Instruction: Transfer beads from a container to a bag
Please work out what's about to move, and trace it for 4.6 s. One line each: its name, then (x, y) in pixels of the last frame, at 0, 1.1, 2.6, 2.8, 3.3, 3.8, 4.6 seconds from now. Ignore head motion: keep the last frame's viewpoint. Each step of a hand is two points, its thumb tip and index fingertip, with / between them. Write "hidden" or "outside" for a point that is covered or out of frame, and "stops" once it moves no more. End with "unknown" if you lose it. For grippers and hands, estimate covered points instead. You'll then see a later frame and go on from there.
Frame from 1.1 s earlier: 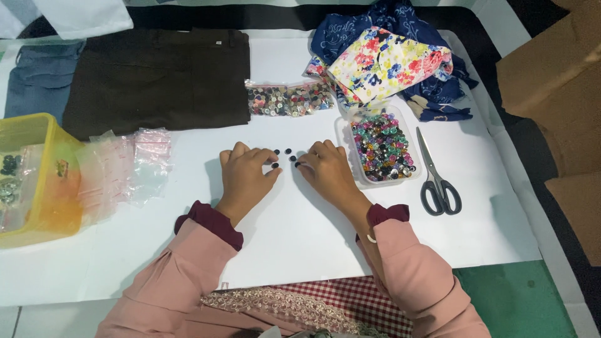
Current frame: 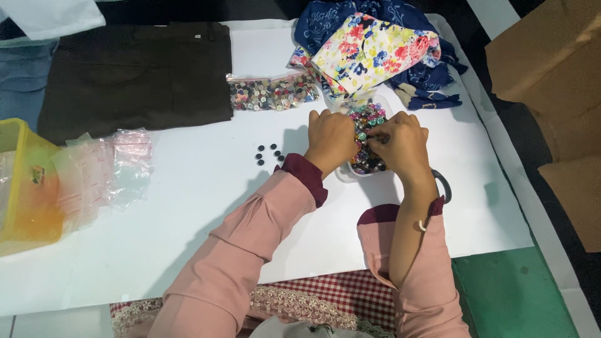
small clear zip bag: hidden hidden (122, 186) (127, 186) (152, 184) (224, 155) (237, 146)
left hand: (346, 141)/(345, 143) (253, 175)/(251, 172) (124, 203)/(114, 191) (115, 198)/(115, 198) (131, 186)/(129, 186) (218, 148)/(218, 144) (225, 146)/(229, 143)
right hand: (373, 143)/(372, 137) (289, 166)/(288, 160) (152, 177)/(146, 175) (148, 179)/(147, 177) (164, 173)/(165, 166) (234, 149)/(235, 134) (240, 146)/(238, 139)

